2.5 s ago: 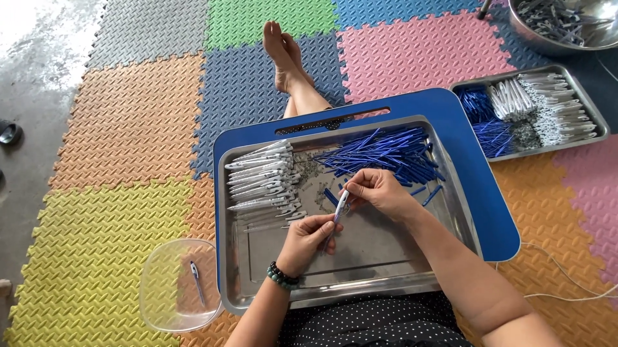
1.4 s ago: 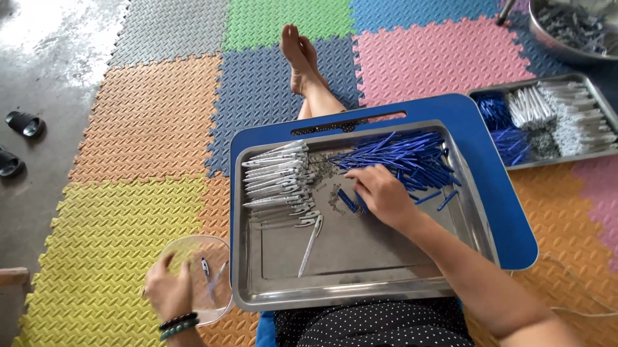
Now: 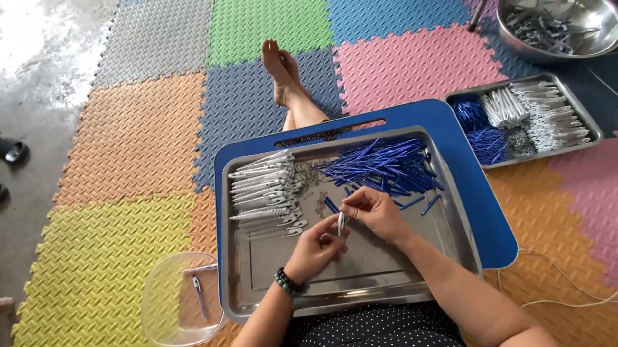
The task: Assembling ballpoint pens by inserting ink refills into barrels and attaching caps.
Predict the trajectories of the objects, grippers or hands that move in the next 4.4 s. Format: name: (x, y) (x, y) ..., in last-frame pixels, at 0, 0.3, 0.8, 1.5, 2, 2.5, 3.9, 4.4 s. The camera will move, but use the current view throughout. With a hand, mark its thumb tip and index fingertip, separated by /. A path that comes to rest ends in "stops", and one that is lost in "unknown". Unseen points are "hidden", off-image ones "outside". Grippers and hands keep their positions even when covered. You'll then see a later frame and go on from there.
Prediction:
thin blue ink refill: hidden hidden hidden (363, 187) (359, 192) (358, 201) hidden hidden
left hand: (341, 242)/(340, 214) (341, 241)/(338, 211) (342, 246)/(338, 209) (334, 239)/(324, 204) (340, 246)/(337, 212) (342, 249)/(345, 220) (334, 239)/(336, 221) (337, 237)/(338, 222)
right hand: (343, 210)/(343, 204) (344, 209)/(343, 209) (349, 184)/(350, 176) (385, 164)/(384, 163) (379, 167)/(380, 167) (367, 174)/(370, 171) (349, 195)/(347, 175) (348, 196)/(350, 183)

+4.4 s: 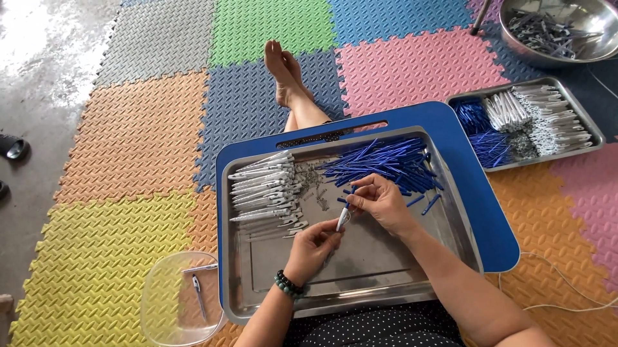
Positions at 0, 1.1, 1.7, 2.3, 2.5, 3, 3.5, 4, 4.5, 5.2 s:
white and clear pen: (339, 228) (334, 224) (334, 226) (327, 222) (244, 226) (225, 264) (206, 299) stops
white and clear pen: hidden hidden hidden hidden hidden hidden (273, 237) (272, 238) (308, 216) (349, 231)
left hand: (338, 237)/(340, 223) (333, 230)/(336, 223) (332, 230)/(337, 225) (325, 228)/(327, 218) (257, 225)/(258, 210) (164, 289)/(154, 282) (278, 240)/(276, 230) (276, 244)/(277, 238) (313, 233)/(310, 208) (349, 243)/(342, 208)
right hand: (351, 196)/(352, 184) (348, 202)/(345, 205) (347, 203)/(345, 207) (351, 195)/(346, 195) (350, 204)/(348, 202) (346, 207)/(350, 206) (348, 210)/(345, 206) (350, 209)/(345, 204) (353, 202)/(349, 195) (351, 202)/(351, 196)

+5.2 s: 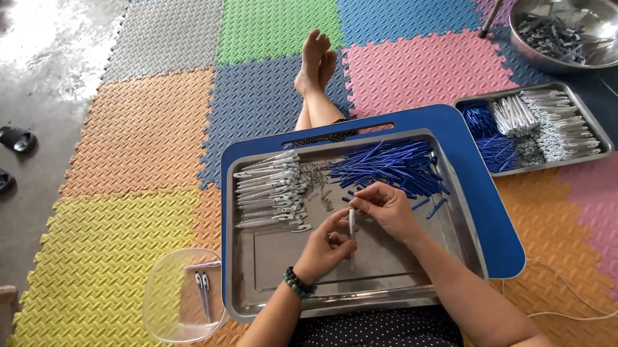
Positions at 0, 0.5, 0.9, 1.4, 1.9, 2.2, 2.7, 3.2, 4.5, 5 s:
white and clear pen: (352, 232) (346, 233) (340, 231) (341, 230) (347, 237) (347, 238) (351, 237) (351, 237) (353, 237) (343, 226)
thin blue ink refill: hidden hidden hidden (384, 171) (373, 191) hidden hidden hidden (371, 195) hidden
left hand: (352, 244)/(346, 210) (349, 244)/(344, 209) (342, 239)/(329, 201) (344, 242)/(332, 203) (347, 248)/(342, 208) (350, 252)/(344, 212) (350, 253)/(346, 215) (350, 251)/(349, 218) (352, 248)/(354, 221) (344, 236)/(340, 209)
right hand: (356, 203)/(355, 197) (375, 186)/(372, 182) (391, 175)/(392, 172) (403, 166)/(403, 164) (395, 170)/(394, 166) (364, 204)/(357, 201) (356, 209)/(351, 208) (358, 209)/(352, 207) (384, 166)/(382, 164) (353, 205)/(355, 202)

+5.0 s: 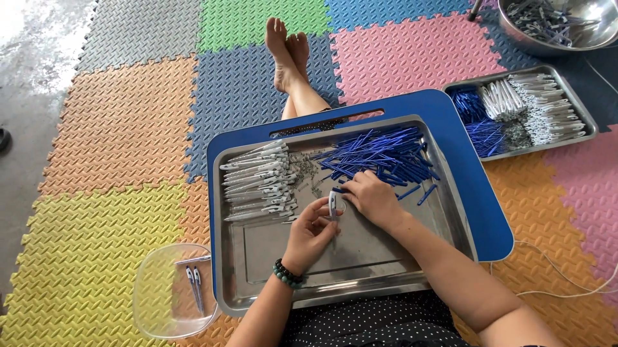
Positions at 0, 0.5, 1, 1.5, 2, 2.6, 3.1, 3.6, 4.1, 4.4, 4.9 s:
white and clear pen: (333, 214) (339, 217) (340, 216) (338, 210) (337, 211) (337, 212) (337, 213) (338, 215) (308, 203) (162, 241) (177, 263)
short blue pen cap: (340, 190) (349, 181) (348, 184) (349, 187) (349, 189) hidden hidden hidden hidden hidden hidden
left hand: (334, 224)/(330, 197) (340, 227)/(338, 200) (340, 225)/(339, 201) (335, 220)/(338, 207) (332, 218)/(336, 208) (334, 219)/(337, 210) (335, 221)/(337, 211) (337, 224)/(339, 214) (308, 216)/(310, 202) (168, 251)/(163, 243) (225, 234)/(221, 222)
right hand: (343, 192)/(345, 189) (350, 179)/(352, 158) (349, 181)/(350, 168) (353, 178)/(352, 175) (350, 182)/(351, 187) (347, 186)/(349, 192) (347, 187)/(349, 196) (347, 182)/(355, 203) (347, 190)/(347, 195) (339, 209)/(338, 202) (362, 169)/(359, 158)

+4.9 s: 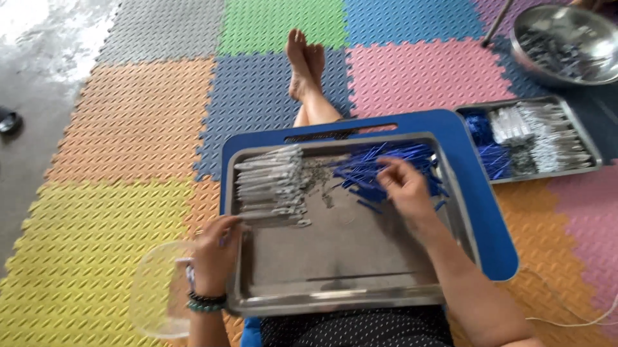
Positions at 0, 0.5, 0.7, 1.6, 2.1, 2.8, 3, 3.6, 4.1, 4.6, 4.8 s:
white and clear pen: (190, 255) (205, 279) stops
white and clear pen: hidden (293, 202) (343, 208) (349, 219) (339, 212) (337, 211) (339, 215) (341, 217) (351, 221) stops
short blue pen cap: hidden hidden hidden hidden hidden hidden (374, 205) (368, 207) (370, 188) (375, 184) (371, 186)
left hand: (237, 232)/(234, 219) (285, 217)/(294, 203) (336, 223)/(340, 211) (341, 231)/(345, 221) (335, 220)/(341, 205) (330, 220)/(336, 203) (331, 223)/(340, 209) (335, 225)/(342, 210) (343, 232)/(350, 218) stops
right hand: (378, 180)/(376, 168) (369, 187)/(368, 180) (371, 183)/(371, 176) (357, 200)/(357, 197) (374, 188)/(373, 185) (393, 174)/(389, 175) (396, 173)/(391, 171) (368, 208)/(371, 205) (369, 191)/(371, 170) (375, 184)/(380, 166) (370, 188)/(372, 170)

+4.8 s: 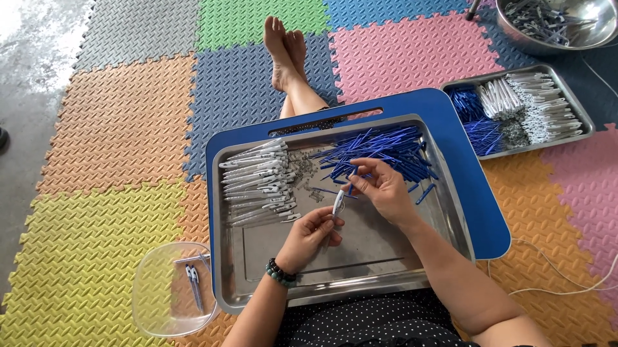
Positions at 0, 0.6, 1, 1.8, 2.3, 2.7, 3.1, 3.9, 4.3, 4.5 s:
white and clear pen: (335, 212) (336, 215) (337, 214) (336, 214) (288, 200) (157, 261) (185, 288) stops
left hand: (329, 222)/(336, 209) (332, 224)/(338, 210) (331, 223)/(337, 210) (330, 223)/(335, 211) (288, 214)/(294, 196) (155, 271)/(156, 264) (225, 225)/(224, 214) (320, 217)/(321, 204) (328, 225)/(330, 210) (327, 225)/(330, 211)
right hand: (352, 179)/(353, 161) (353, 178)/(349, 165) (350, 182)/(347, 177) (348, 189)/(345, 191) (341, 189)/(339, 181) (324, 199)/(313, 191) (323, 202)/(323, 198) (340, 183)/(339, 169) (335, 195)/(334, 185) (333, 196)/(332, 192)

